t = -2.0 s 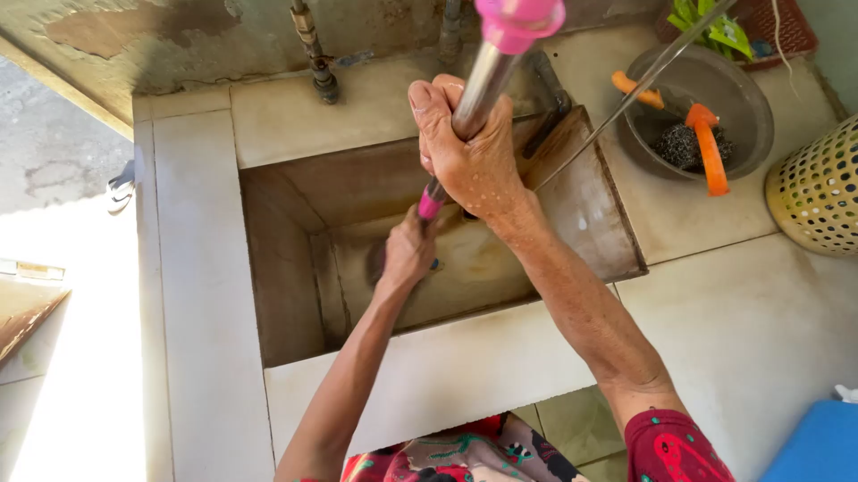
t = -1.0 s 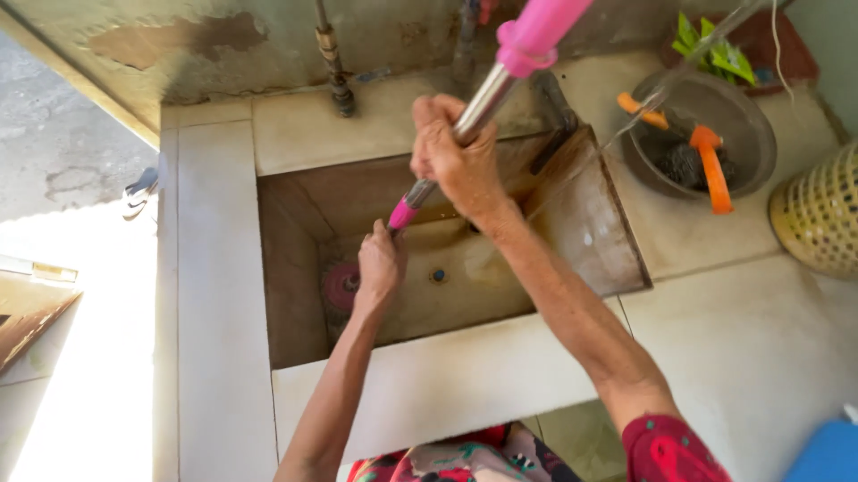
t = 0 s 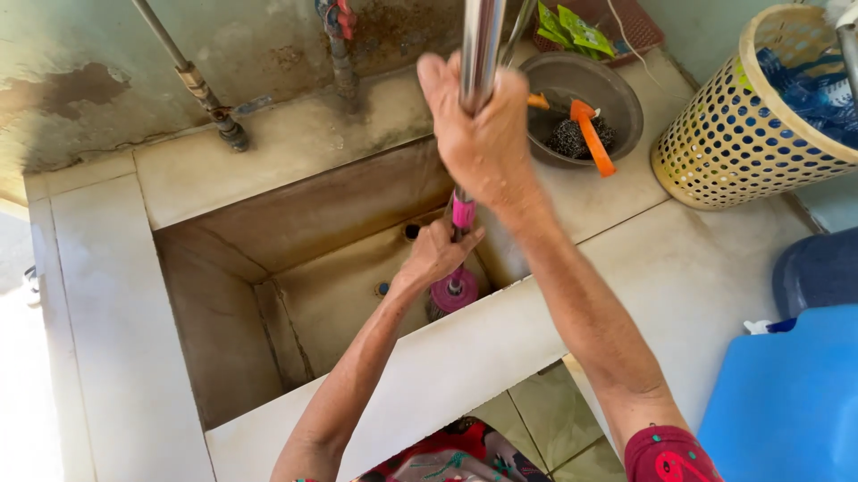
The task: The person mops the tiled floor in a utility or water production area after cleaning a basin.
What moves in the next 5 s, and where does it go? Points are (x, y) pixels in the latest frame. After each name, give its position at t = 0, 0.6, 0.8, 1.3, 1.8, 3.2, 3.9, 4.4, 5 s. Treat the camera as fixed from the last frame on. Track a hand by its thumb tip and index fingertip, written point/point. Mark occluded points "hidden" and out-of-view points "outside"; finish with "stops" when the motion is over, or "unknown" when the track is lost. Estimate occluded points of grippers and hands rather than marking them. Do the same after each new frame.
pink spin mop with steel handle: (464, 208) (475, 193) (472, 193) (570, 221) (551, 274) (471, 258) (540, 197) (518, 198) (525, 160)
left hand: (480, 233)/(458, 241) (467, 210)/(460, 199) (467, 207)/(461, 195) (534, 239)/(536, 223) (509, 276)/(524, 259) (473, 274)/(461, 264) (516, 212)/(514, 199) (509, 215)/(504, 199) (518, 169)/(504, 143)
right hand: (438, 64)/(448, 113) (503, 131)/(509, 160) (497, 125)/(504, 157) (659, 135)/(658, 159) (677, 287)/(645, 311) (499, 165)/(519, 207) (599, 141)/(608, 174) (556, 96)/(569, 136) (557, 15)/(564, 78)

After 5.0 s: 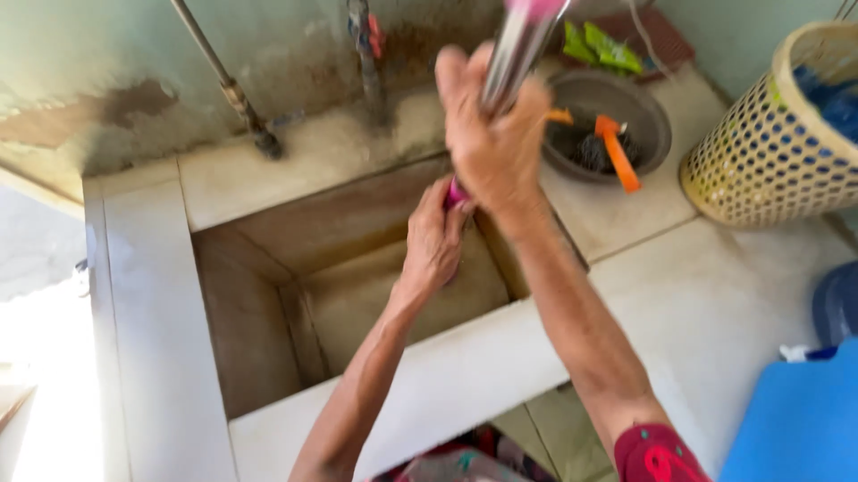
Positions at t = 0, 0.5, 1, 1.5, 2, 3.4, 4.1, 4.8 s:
pink spin mop with steel handle: (457, 190) (466, 173) (453, 186) (424, 204) (309, 217) (321, 247) (303, 202) (318, 204)
left hand: (466, 198)/(456, 175) (465, 198)/(459, 177) (459, 203)/(454, 183) (442, 210)/(436, 205) (184, 156)/(235, 146) (187, 233)/(245, 259) (154, 184)/(209, 191) (179, 174)/(227, 198)
right hand: (448, 66)/(466, 118) (457, 32)/(474, 83) (432, 58)/(457, 106) (404, 168)/(419, 143) (482, 248)/(484, 252) (488, 187)/(462, 185) (484, 183)/(462, 177) (484, 168)/(464, 169)

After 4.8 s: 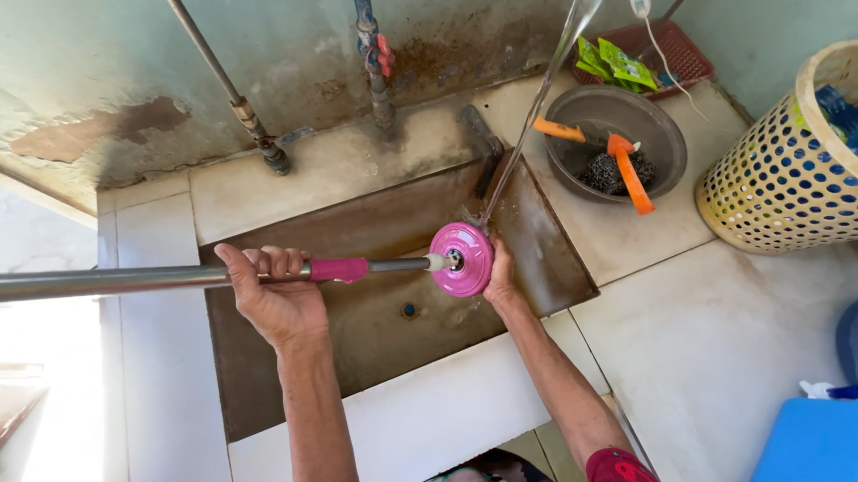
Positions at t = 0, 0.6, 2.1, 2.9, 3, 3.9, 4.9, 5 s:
pink spin mop with steel handle: (335, 269) (386, 288) (260, 317) (214, 330) (216, 330) (224, 335) stops
left hand: (214, 253)/(255, 273) (297, 322)/(326, 319) (57, 336)/(137, 357) outside/(54, 382) outside/(56, 384) outside/(69, 398) (29, 373)/(96, 389) (6, 372)/(80, 384)
right hand: (493, 233)/(474, 232) (487, 241)/(465, 245) (439, 253)/(418, 261) (399, 258)/(386, 260) (399, 261)/(385, 261) (390, 260)/(370, 267) (398, 268)/(386, 279) (405, 269)/(393, 278)

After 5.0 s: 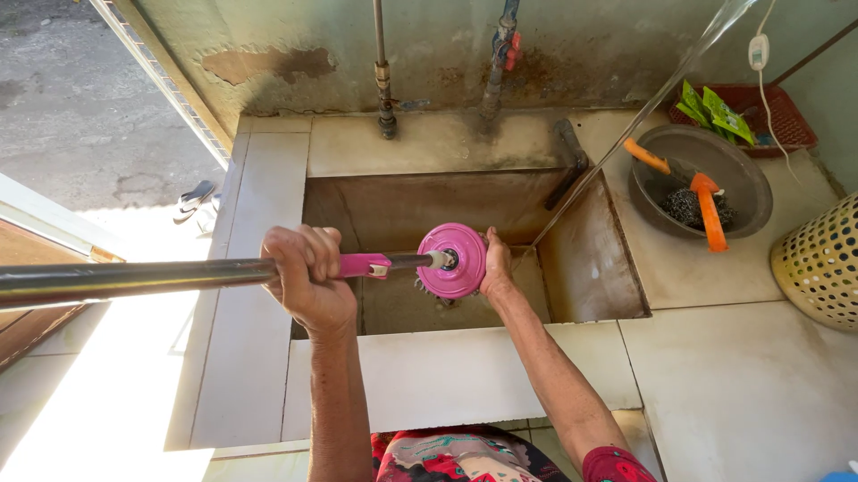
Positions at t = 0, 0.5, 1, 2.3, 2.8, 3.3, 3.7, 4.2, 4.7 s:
pink spin mop with steel handle: (359, 265) (349, 266) (375, 267) (372, 253) (396, 252) (408, 255) (405, 251) (391, 247) (405, 249)
left hand: (270, 239)/(302, 267) (243, 239)/(287, 272) (300, 245)/(325, 275) (301, 216)/(329, 252) (338, 230)/(352, 268) (374, 233)/(379, 272) (381, 220)/(385, 252) (331, 218)/(343, 259) (374, 224)/(373, 261)
right hand: (492, 227)/(479, 235) (493, 230)/(470, 233) (488, 228)/(462, 230) (499, 236)/(483, 233) (497, 211)/(476, 210) (515, 209)/(485, 210) (508, 225)/(489, 225) (524, 199)/(492, 195) (502, 221)/(482, 222)

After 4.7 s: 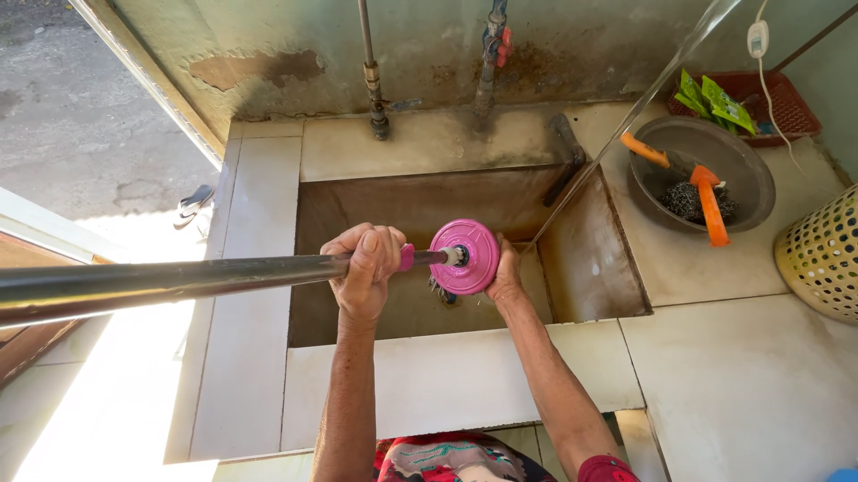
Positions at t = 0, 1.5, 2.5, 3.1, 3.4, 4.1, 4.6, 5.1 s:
pink spin mop with steel handle: (402, 258) (351, 236) (319, 235) (304, 254) (294, 270) (248, 268) (344, 366) outside
left hand: (371, 233)/(369, 269) (227, 200)/(285, 230) (220, 222)/(260, 250) (230, 226)/(264, 255) (229, 237)/(260, 269) (121, 246)/(170, 277) (275, 351)/(239, 389) outside
right hand: (500, 232)/(480, 233) (497, 215)/(452, 220) (525, 196)/(530, 191) (500, 265)/(493, 264) (486, 290)/(486, 281) (328, 293)/(329, 259) (439, 369)/(462, 335) outside

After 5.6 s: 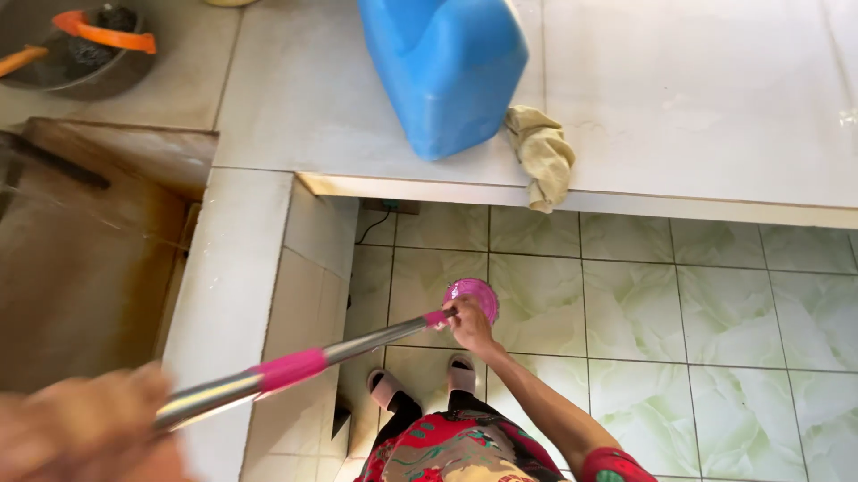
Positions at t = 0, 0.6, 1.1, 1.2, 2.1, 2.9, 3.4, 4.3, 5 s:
pink spin mop with steel handle: (288, 368) (455, 290) (443, 281) (432, 278) (447, 211) (471, 204) (470, 280) (415, 351) (424, 442)
left hand: outside/(78, 471) (453, 303)/(447, 295) (427, 376)/(419, 330) (421, 382)/(415, 342) (460, 252)/(461, 258) (502, 245)/(484, 223) (484, 358)/(477, 347) (465, 397)/(447, 392) outside
right hand: (446, 318)/(441, 310) (437, 292)/(431, 297) (421, 316)/(421, 323) (417, 312)/(414, 322) (454, 236)/(460, 230) (485, 236)/(480, 239) (472, 334)/(472, 325) (437, 369)/(425, 363) (448, 466)/(447, 449)

